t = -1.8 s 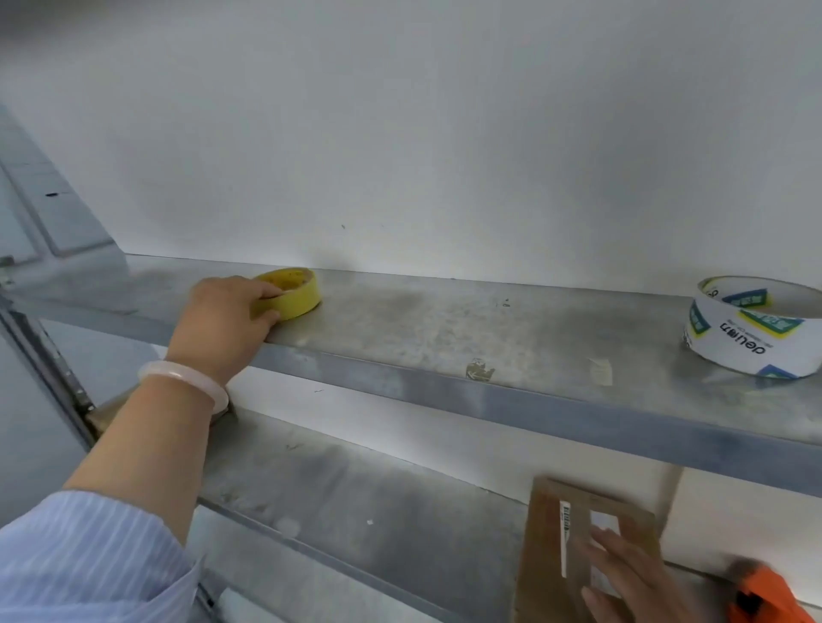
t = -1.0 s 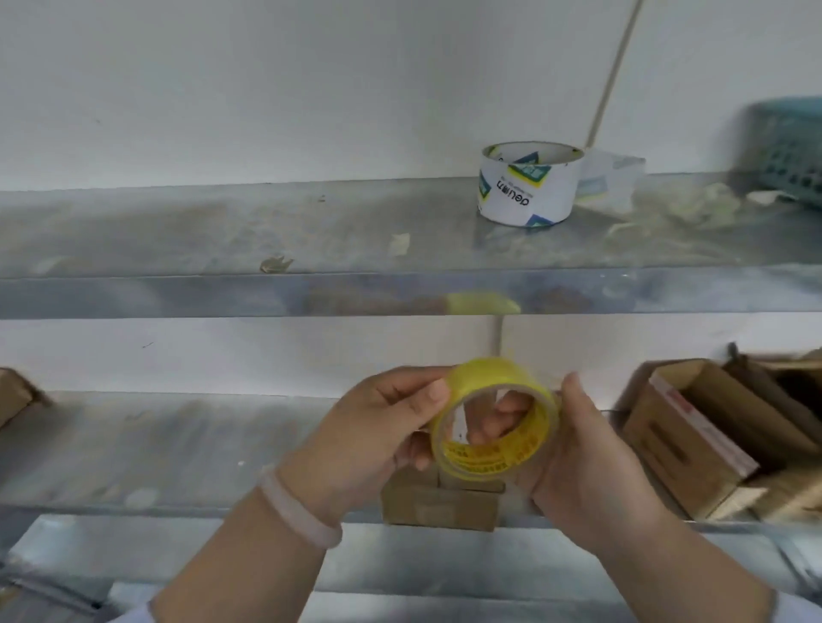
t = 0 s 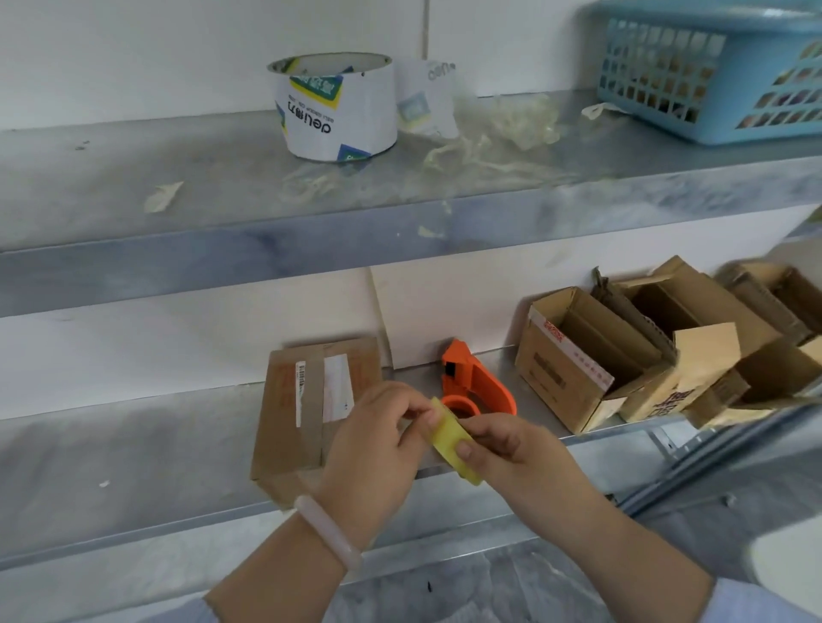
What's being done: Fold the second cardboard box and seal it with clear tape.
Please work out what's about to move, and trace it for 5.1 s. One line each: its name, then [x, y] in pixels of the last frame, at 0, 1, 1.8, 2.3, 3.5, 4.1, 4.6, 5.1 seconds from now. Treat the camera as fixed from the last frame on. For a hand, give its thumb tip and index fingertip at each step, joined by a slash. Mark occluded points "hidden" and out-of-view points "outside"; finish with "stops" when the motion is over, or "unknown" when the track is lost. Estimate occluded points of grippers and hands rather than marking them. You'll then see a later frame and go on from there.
yellowish roll of clear tape: [453, 439] [462, 441] [478, 468] [497, 455] [474, 415] [459, 406] [457, 417] [462, 415]
left hand: [434, 413]/[436, 417] [449, 385]/[453, 396] [449, 375]/[457, 380] [476, 395]/[456, 365] [436, 390]/[450, 385] [422, 391]/[428, 387] [426, 389]/[424, 396] [494, 422]/[450, 384]
right hand: [453, 443]/[440, 434] [486, 432]/[482, 415] [459, 394]/[451, 405] [457, 399]/[460, 403] [477, 365]/[460, 356] [488, 338]/[486, 334] [483, 369]/[479, 365] [482, 385]/[476, 383]

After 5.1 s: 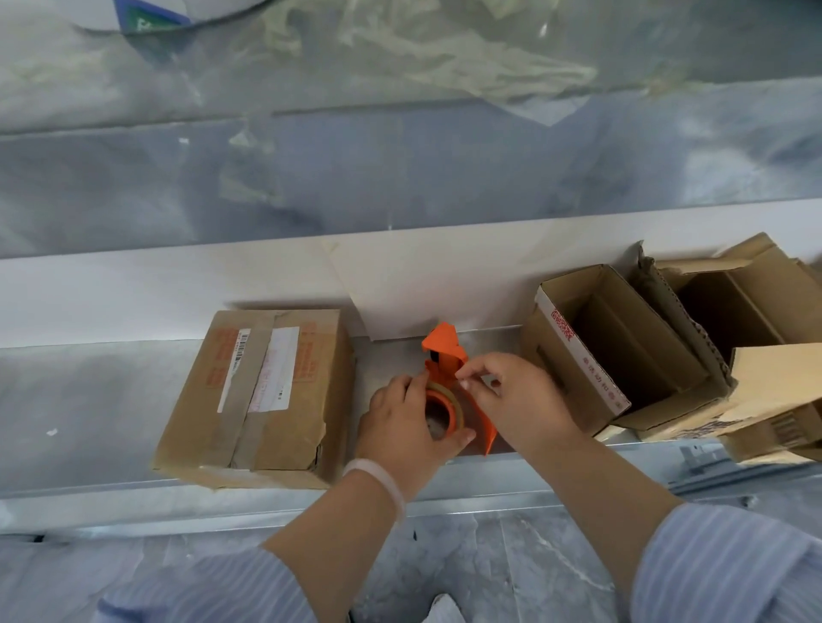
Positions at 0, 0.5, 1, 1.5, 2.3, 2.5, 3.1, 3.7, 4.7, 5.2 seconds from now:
yellowish roll of clear tape: [434, 412] [428, 441] [426, 459] [427, 463] [446, 455] [451, 455] [481, 445] [476, 445] [471, 444] [476, 450]
orange tape dispenser: [457, 389] [453, 417] [450, 421] [454, 420] [449, 404] [450, 403] [476, 396] [474, 396] [477, 397] [482, 403]
small cardboard box with white labels and red print: [258, 393] [258, 393] [258, 393] [258, 393] [258, 393] [247, 396] [238, 390] stops
left hand: [472, 425]/[429, 369] [464, 466]/[437, 403] [462, 435]/[446, 404] [429, 396]/[433, 407] [402, 391]/[408, 405] [397, 389]/[403, 404] [387, 361]/[392, 368] [391, 345]/[392, 343] [415, 326]/[416, 328] [418, 330]/[417, 331]
right hand: [462, 380]/[454, 378] [455, 407]/[452, 408] [448, 405]/[443, 404] [464, 448]/[491, 404] [459, 436]/[453, 404] [466, 437]/[455, 402] [491, 424]/[481, 386] [483, 421]/[484, 347] [485, 425]/[491, 370] [493, 434]/[488, 404]

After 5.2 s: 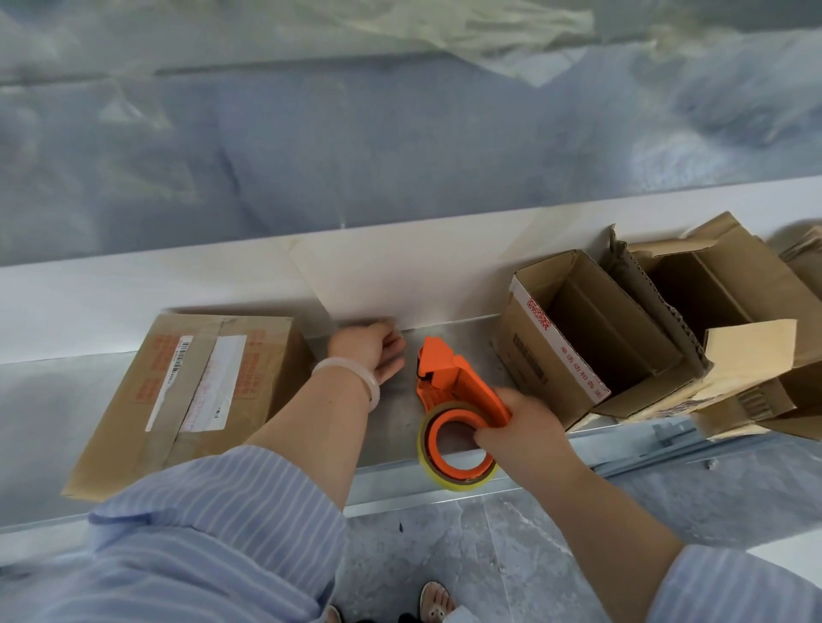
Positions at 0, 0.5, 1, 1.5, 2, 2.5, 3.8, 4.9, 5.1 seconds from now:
yellowish roll of clear tape: [457, 446] [455, 441] [435, 449] [441, 472] [470, 446] [520, 401] hidden [470, 460] hidden
orange tape dispenser: [461, 398] [468, 396] [451, 404] [448, 429] [490, 447] [469, 444] [405, 530] [432, 573] [394, 596]
left hand: [392, 326]/[391, 327] [393, 319]/[394, 318] [402, 317]/[403, 322] [397, 330]/[401, 336] [412, 304]/[421, 318] [400, 294]/[398, 294] [148, 348]/[169, 344] [331, 412]/[336, 336] [299, 390]/[269, 319]
right hand: [474, 429]/[468, 398] [481, 443]/[482, 403] [482, 435]/[479, 439] [484, 446]/[453, 449] [502, 488]/[525, 368] [498, 500]/[456, 457] [423, 560]/[394, 477] outside/[441, 565] outside/[415, 498]

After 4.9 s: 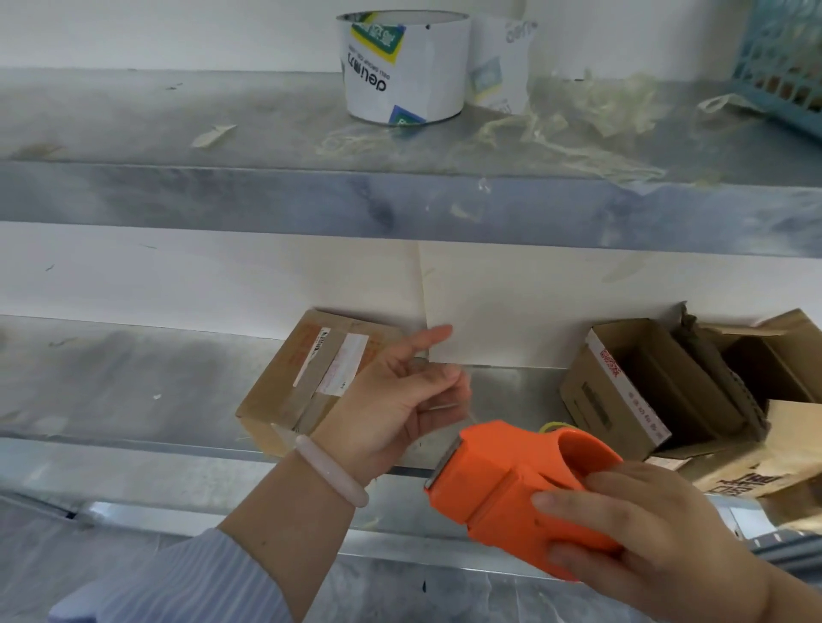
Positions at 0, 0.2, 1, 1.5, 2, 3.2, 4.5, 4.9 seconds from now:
orange tape dispenser: [520, 495] [509, 471] [394, 459] [340, 469] [378, 484] [424, 467] [415, 468] [407, 465]
left hand: [458, 377]/[460, 335] [436, 361]/[414, 315] [277, 371]/[279, 345] [233, 387]/[237, 368] [211, 393]/[220, 373] [352, 406]/[379, 365] [352, 405]/[378, 366] [343, 404]/[377, 364]
right hand: [546, 549]/[529, 487] [542, 511]/[526, 421] [404, 467]/[389, 405] [354, 488]/[334, 418] [377, 500]/[375, 423] [435, 480]/[415, 417] [394, 453]/[394, 401] [388, 442]/[382, 416]

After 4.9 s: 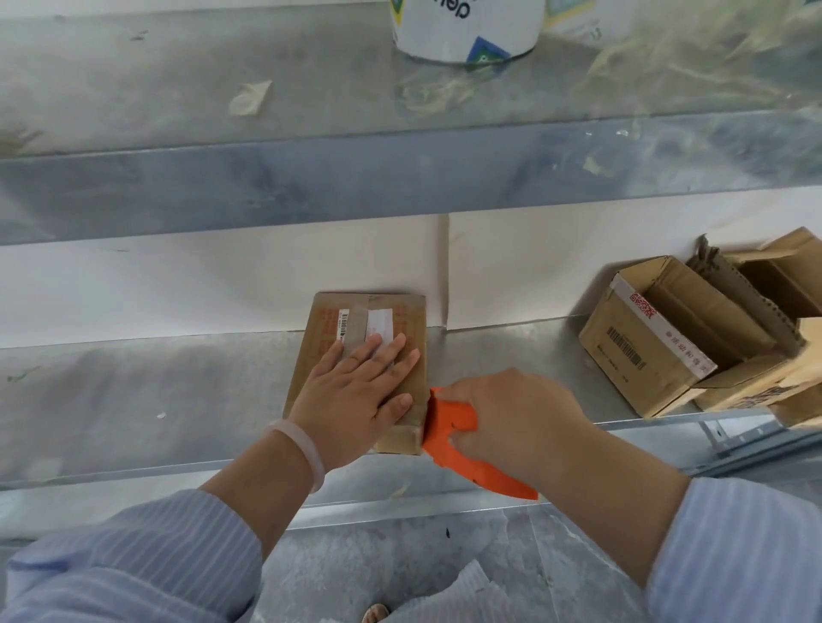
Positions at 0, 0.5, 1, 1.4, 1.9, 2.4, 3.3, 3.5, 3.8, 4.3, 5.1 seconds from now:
orange tape dispenser: [470, 441] [519, 388] [533, 383] [526, 384] stops
small cardboard box with white labels and red print: [361, 367] [361, 367] [361, 367] [361, 367] [361, 367] [361, 367] [361, 367] [361, 367] [361, 365] [364, 367] [349, 408]
left hand: [402, 394]/[416, 343] [407, 388]/[415, 344] [405, 388]/[405, 357] [409, 387]/[416, 338] [391, 375]/[398, 345] [397, 385]/[401, 355] [364, 419]/[372, 389] [361, 418]/[374, 386] [341, 404]/[297, 341] [338, 400]/[293, 351] [267, 377]/[262, 352]
right hand: [449, 422]/[432, 396] [513, 384]/[514, 327] [562, 421]/[520, 381] [522, 451]/[512, 397] [432, 383]/[434, 366] [447, 400]/[451, 414] [395, 413]/[390, 378] [399, 410]/[394, 376] [405, 401]/[427, 356] [379, 400]/[423, 356] [417, 360]/[437, 334]

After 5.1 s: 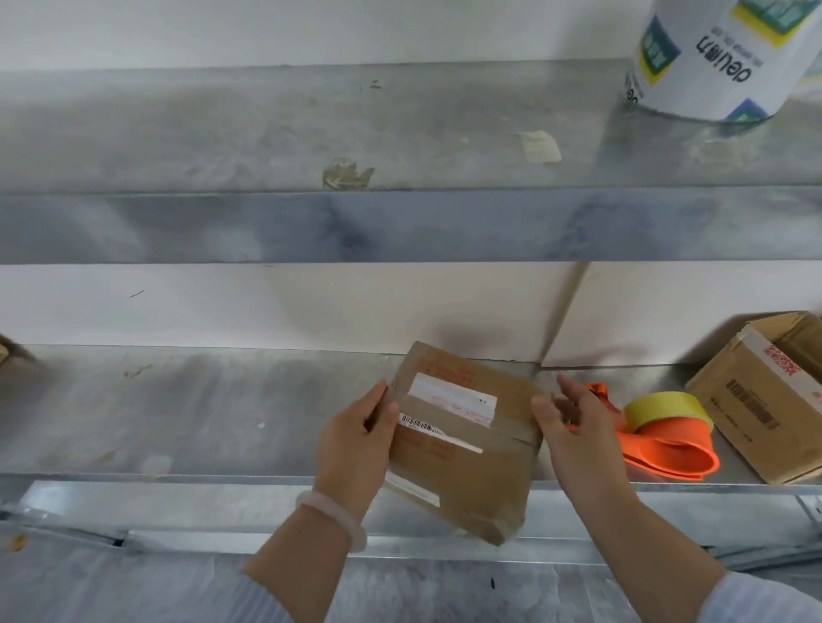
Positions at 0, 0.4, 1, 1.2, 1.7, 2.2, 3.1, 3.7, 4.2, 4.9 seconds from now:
small cardboard box with white labels and red print: [456, 438] [448, 421] [448, 415] [448, 415] [452, 419] [327, 444] outside outside outside outside
left hand: [388, 398]/[379, 373] [398, 404]/[375, 356] [428, 389]/[384, 338] [425, 389]/[387, 339] [401, 407]/[402, 374] [270, 477]/[218, 429] outside outside outside outside
right hand: [539, 396]/[554, 371] [493, 412]/[513, 362] [475, 398]/[509, 340] [477, 400]/[505, 342] [505, 394]/[500, 372] [391, 385]/[391, 345] outside outside/[12, 330] outside outside

